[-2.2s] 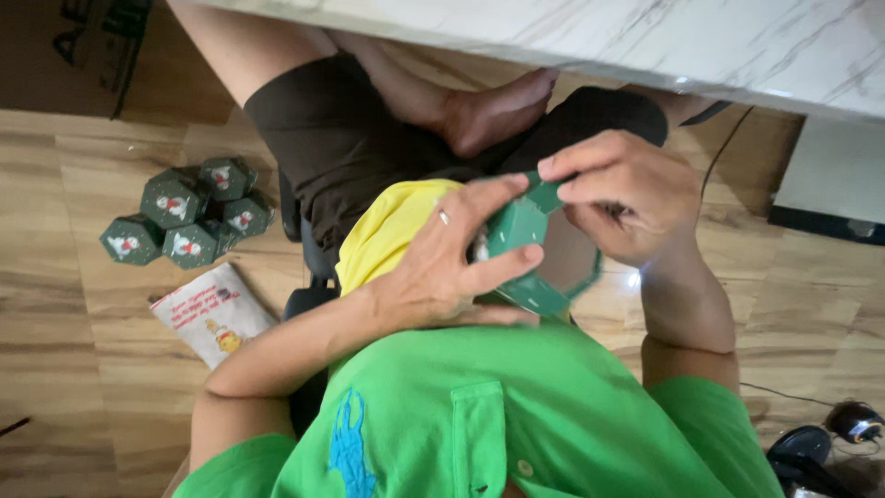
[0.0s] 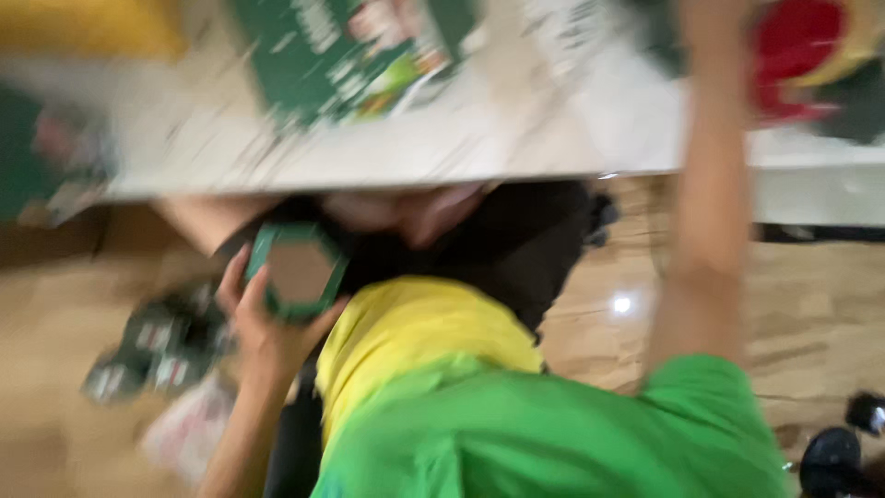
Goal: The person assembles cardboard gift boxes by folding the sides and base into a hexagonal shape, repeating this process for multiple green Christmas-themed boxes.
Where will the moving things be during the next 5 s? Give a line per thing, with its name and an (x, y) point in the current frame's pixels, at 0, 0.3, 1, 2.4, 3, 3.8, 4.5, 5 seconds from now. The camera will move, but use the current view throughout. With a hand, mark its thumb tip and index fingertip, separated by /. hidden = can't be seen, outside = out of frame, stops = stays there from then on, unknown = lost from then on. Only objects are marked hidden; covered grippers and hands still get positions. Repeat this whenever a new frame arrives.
green hexagonal Christmas box: (293, 273) (285, 267) (304, 270) (279, 267) (257, 265) stops
dark green hexagonal lid: hidden hidden (328, 178) (323, 198) (325, 231) (344, 257) (334, 227) (336, 225)
left hand: (345, 296)/(264, 264) (314, 311)/(282, 265) (298, 220)/(271, 175) (293, 226)/(257, 189) (282, 235)/(273, 198) (319, 235)/(307, 189) (284, 243)/(288, 212) (300, 249)/(291, 220)

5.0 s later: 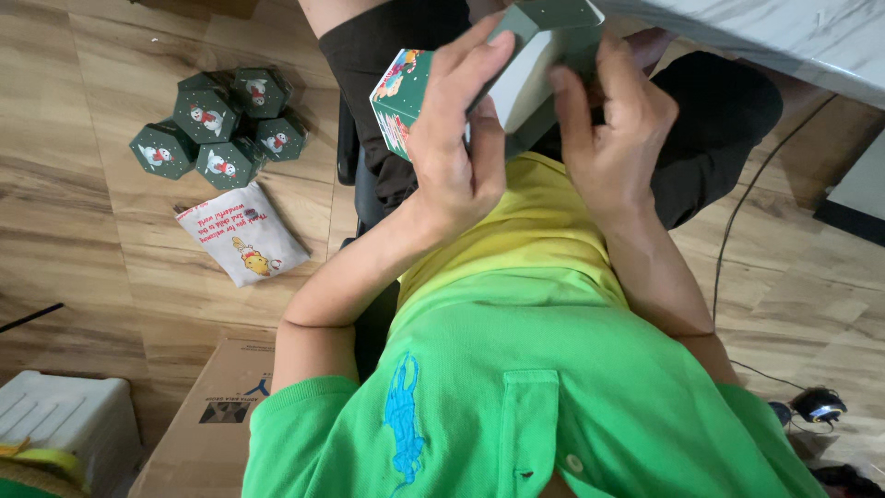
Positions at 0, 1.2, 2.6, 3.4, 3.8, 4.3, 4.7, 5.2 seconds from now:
green hexagonal Christmas box: (415, 100) (448, 94) (454, 89) (392, 102) (407, 106) (387, 108) (385, 107) (396, 98)
dark green hexagonal lid: (539, 76) (556, 154) (567, 161) (487, 108) (457, 90) (458, 87) (432, 106) (459, 114)
left hand: (480, 98)/(501, 47) (557, 101)/(570, 80) (512, 117)/(586, 74) (387, 131)/(452, 25) (390, 93)/(426, 27) (386, 117)/(414, 51) (387, 96)/(424, 88) (399, 77)/(419, 75)
right hand: (564, 69)/(580, 40) (583, 80)/(575, 65) (645, 99)/(569, 122) (474, 191)/(516, 75) (449, 175)/(463, 47) (459, 181)/(463, 42) (444, 194)/(436, 71) (455, 188)/(468, 89)

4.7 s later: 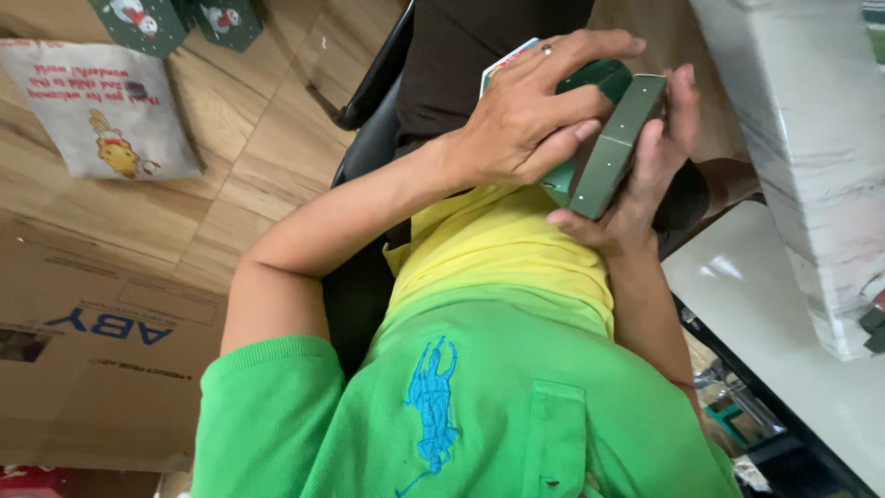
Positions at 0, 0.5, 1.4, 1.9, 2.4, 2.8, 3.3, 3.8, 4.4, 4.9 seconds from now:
green hexagonal Christmas box: (560, 118) (564, 109) (536, 115) (531, 114) (535, 100) (537, 102) (558, 102) (543, 98) (621, 107) (610, 146)
dark green hexagonal lid: (618, 145) (629, 162) (588, 118) (577, 131) (585, 117) (584, 112) (616, 109) (590, 105) (677, 95) (662, 118)
left hand: (594, 117)/(603, 117) (585, 93)/(608, 103) (554, 192)/(600, 53) (538, 197)/(599, 60) (539, 172)/(594, 55) (543, 169)/(586, 49) (560, 155)/(587, 92) (552, 145)/(572, 78) (623, 167)/(650, 50) (619, 118)/(629, 62)
right hand: (563, 225)/(664, 124) (563, 218)/(678, 154) (543, 188)/(614, 76) (535, 191)/(607, 87) (543, 174)/(599, 115) (544, 176)/(586, 123) (571, 171)/(650, 95) (548, 165)/(613, 99) (639, 149)/(700, 71) (642, 158)/(684, 88)

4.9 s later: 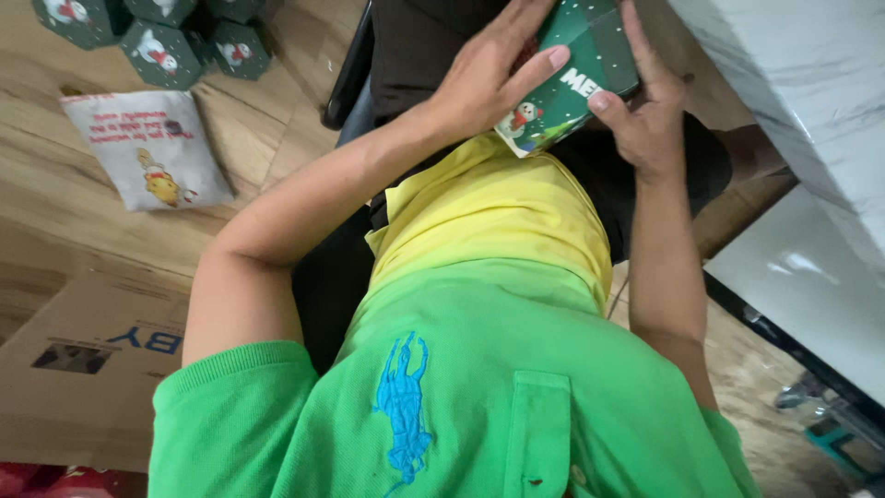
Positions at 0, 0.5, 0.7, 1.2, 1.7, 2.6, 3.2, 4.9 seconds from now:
green hexagonal Christmas box: (560, 83) (622, 227) (631, 252) (641, 248) (653, 240) (614, 225) (592, 243) outside
dark green hexagonal lid: (608, 41) (762, 225) (758, 261) (763, 268) (781, 265) (729, 222) (682, 253) hidden
left hand: (562, 50)/outside (698, 220)/(705, 139) (693, 252)/(694, 205) (724, 252)/(703, 210) (714, 308)/(702, 279) (686, 204)/(718, 163) (659, 233)/(684, 202) unknown
right hand: (593, 88)/(627, 6) (712, 301)/(765, 168) (711, 325)/(784, 225) (681, 318)/(785, 217) (720, 315)/(798, 202) (704, 259)/(728, 185) (649, 274)/(680, 215) outside

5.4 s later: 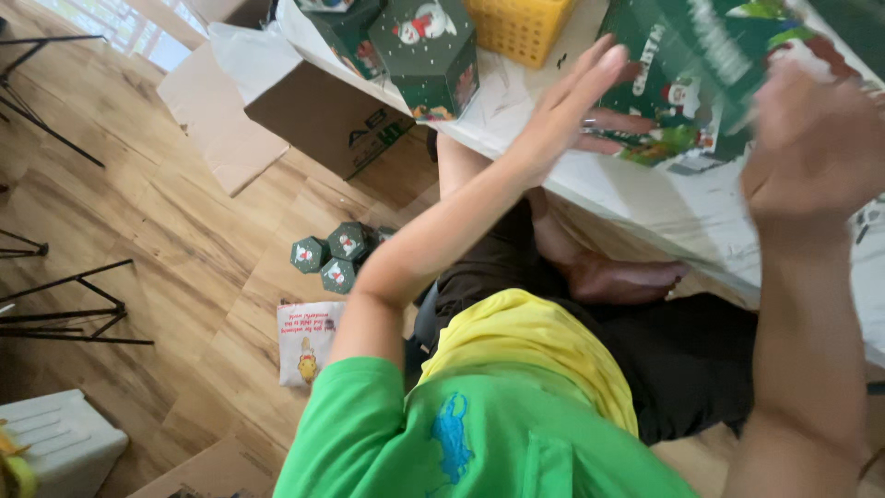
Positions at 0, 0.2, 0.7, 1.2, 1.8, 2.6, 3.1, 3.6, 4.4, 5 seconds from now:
green Christmas box blank with flaps: (733, 62) (785, 54) (807, 66) (871, 48) outside outside outside outside outside outside
left hand: (624, 71)/(621, 35) (693, 67)/(686, 6) (722, 84)/(709, 38) (790, 35)/outside (803, 33)/outside outside outside outside outside outside
right hand: (762, 114)/(767, 81) (713, 174)/(746, 136) outside outside outside outside outside outside outside outside

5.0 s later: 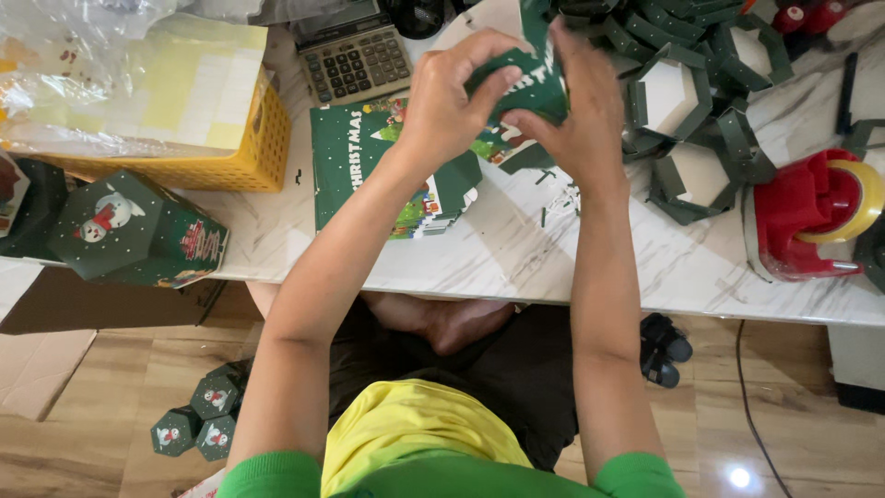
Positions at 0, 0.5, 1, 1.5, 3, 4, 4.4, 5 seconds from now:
green Christmas box blank with flaps: (519, 83) (548, 89) (558, 95) (544, 66) (579, 86) (508, 103) (404, 232) (266, 432)
left hand: (512, 72)/(525, 59) (523, 84)/(543, 41) (538, 89)/(576, 50) (515, 53)/(529, 22) (552, 85)/outside (474, 85)/(452, 48) (336, 198)/(390, 190) (173, 489)/(152, 387)
right hand: (500, 115)/(561, 31) (587, 78)/(640, 42) (579, 73)/(591, 42) (598, 86)/(600, 89) (590, 92)/(605, 105) (590, 100)/(615, 23) (534, 343)/(536, 315) (363, 442)/(364, 395)

